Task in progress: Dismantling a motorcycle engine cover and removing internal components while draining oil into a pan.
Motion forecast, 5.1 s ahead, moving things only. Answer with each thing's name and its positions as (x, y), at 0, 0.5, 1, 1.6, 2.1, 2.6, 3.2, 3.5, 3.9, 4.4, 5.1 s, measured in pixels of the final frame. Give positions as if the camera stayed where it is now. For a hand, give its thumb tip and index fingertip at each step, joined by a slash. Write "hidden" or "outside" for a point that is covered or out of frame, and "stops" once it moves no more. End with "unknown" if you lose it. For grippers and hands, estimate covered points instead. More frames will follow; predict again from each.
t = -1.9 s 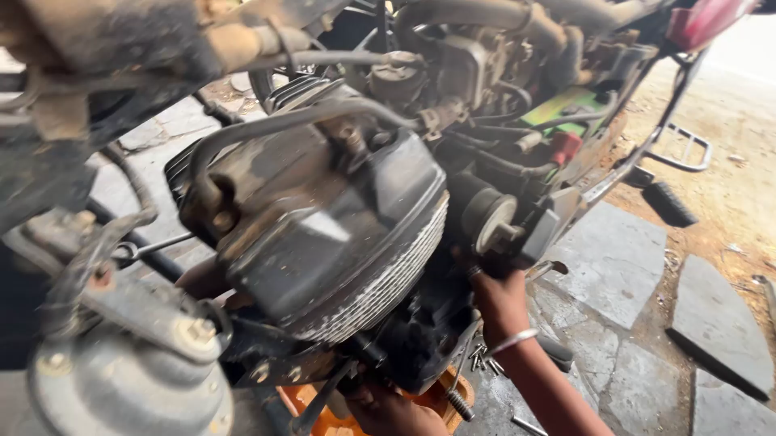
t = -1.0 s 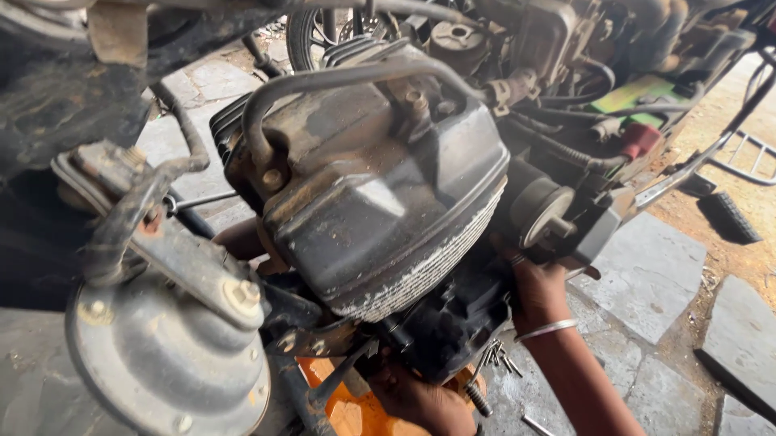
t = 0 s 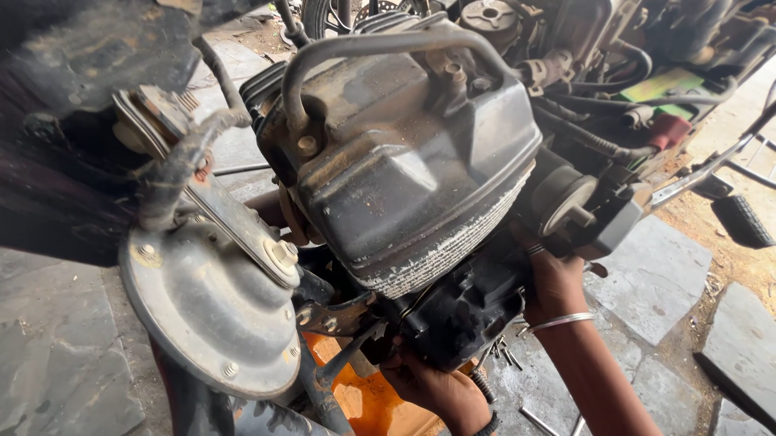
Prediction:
black engine side cover: (467, 305) (463, 308) (465, 316) (469, 312) (468, 313) (471, 315) (472, 315) (476, 327) (487, 333) (485, 327) (482, 329)
left hand: (398, 342)/(403, 341) (394, 345)/(397, 343) (394, 338)/(391, 337) (393, 339)/(394, 338) (396, 342)/(396, 337) (396, 346)/(398, 339) (402, 351)/(404, 343) (426, 355)/(413, 357) (409, 367)/(411, 365) (409, 360)/(413, 357) (402, 361)/(406, 354)
right hand: (520, 226)/(530, 212) (519, 233)/(533, 217) (535, 262)/(534, 230) (522, 253)/(529, 242) (525, 257)/(534, 230) (527, 261)/(532, 229) (530, 259)/(528, 229) (539, 270)/(536, 241) (539, 275)/(535, 250) (529, 271)/(527, 231) (554, 247)/(539, 226)

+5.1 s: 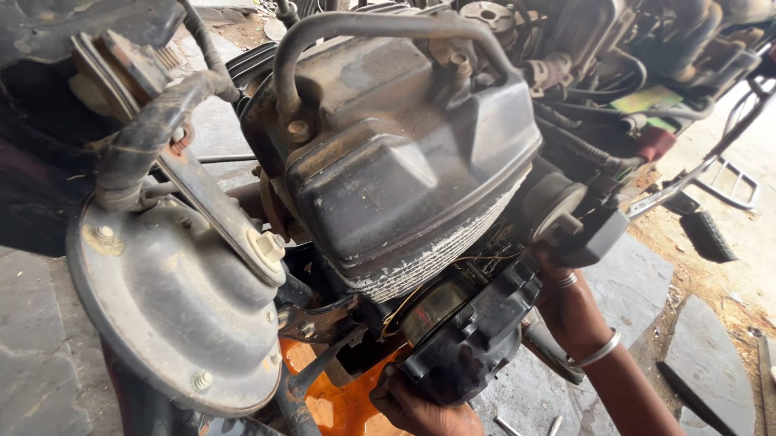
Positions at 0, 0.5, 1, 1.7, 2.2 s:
right hand: (551, 258)/(534, 236) (535, 252)/(526, 238) (547, 248)/(522, 252) (546, 240)/(513, 246) (543, 230)/(509, 245)

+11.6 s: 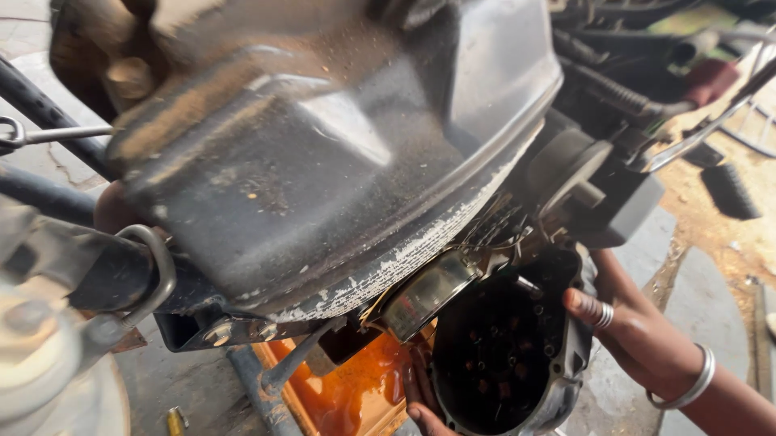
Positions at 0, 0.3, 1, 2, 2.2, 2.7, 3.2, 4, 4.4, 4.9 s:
black engine side cover: (509, 345) (508, 344) (502, 354) (498, 353) (499, 354) (502, 354) (501, 356) (496, 352) (501, 350) (497, 355)
thin green gasket: (430, 260) (430, 260) hidden hidden hidden hidden hidden (404, 302) (415, 289) (434, 266)
right hand: (565, 298)/(565, 230) (565, 295)/(564, 223) (556, 307)/(566, 238) (555, 308)/(556, 247) (554, 310)/(557, 246) (558, 311)/(558, 244) (555, 312)/(557, 245) (549, 308)/(549, 243) (553, 305)/(551, 245) (550, 311)/(545, 248)

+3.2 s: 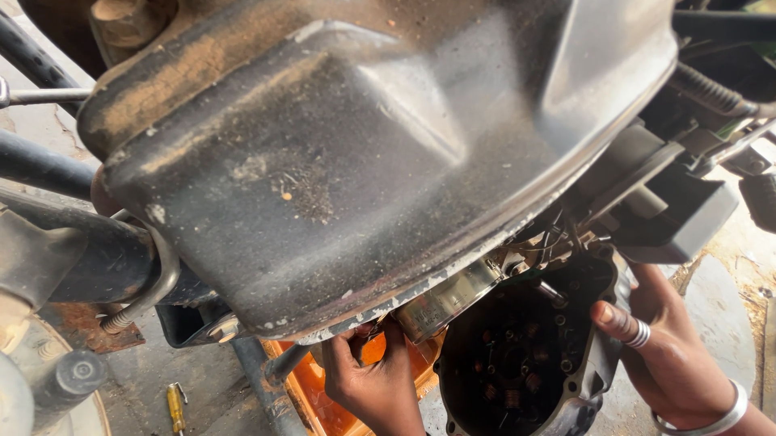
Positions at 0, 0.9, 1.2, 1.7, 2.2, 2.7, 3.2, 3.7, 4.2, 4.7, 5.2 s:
thin green gasket: hidden (433, 289) (448, 275) (475, 252) (464, 253) (461, 255) (463, 257) (462, 255) (461, 255) (462, 259) (496, 275)
left hand: (390, 320)/(366, 324) (398, 322)/(368, 308) (416, 271)/(410, 272) (431, 279)/(415, 275) (419, 280)/(404, 282) (419, 281)/(403, 282) (425, 279)/(402, 279) (432, 268)/(412, 269) (432, 275)/(414, 275) (426, 285)/(408, 286) (429, 296)/(410, 293)
right hand: (599, 311)/(601, 235) (593, 306)/(592, 232) (596, 302)/(592, 235) (594, 309)/(586, 238) (582, 310)/(582, 230) (588, 310)/(584, 235) (592, 312)/(589, 230) (589, 310)/(590, 228) (590, 310)/(587, 228) stops

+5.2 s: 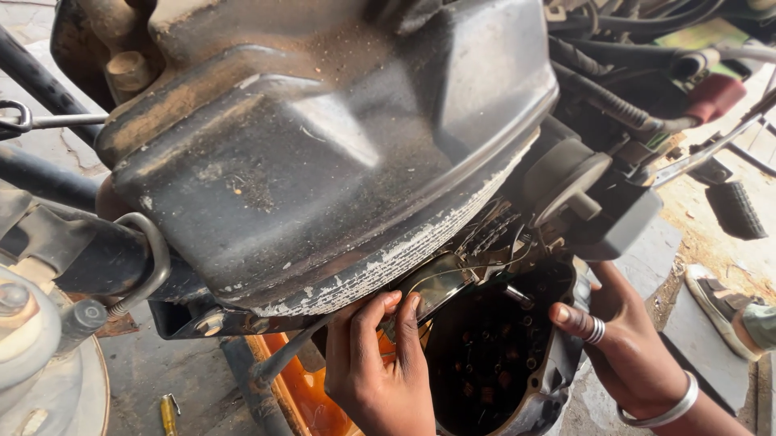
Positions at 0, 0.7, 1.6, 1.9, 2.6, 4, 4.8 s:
black engine side cover: (507, 349) (503, 344) (506, 339) (509, 341) (555, 360) (572, 376) (549, 396)
thin green gasket: (467, 276) (483, 332) (498, 335) (495, 338) (567, 363) (589, 396) (556, 411)
left hand: (411, 298)/(393, 296) (491, 388)/(473, 379) (457, 411)/(454, 392) (539, 399)/(495, 359) (568, 310)/(556, 299) (594, 307)/(610, 270) outside
right hand: (557, 312)/(557, 240) (556, 314)/(558, 239) (574, 310)/(561, 245) (576, 315)/(561, 245) (580, 324)/(573, 257) (594, 340)/(584, 269) (582, 325)/(570, 268)

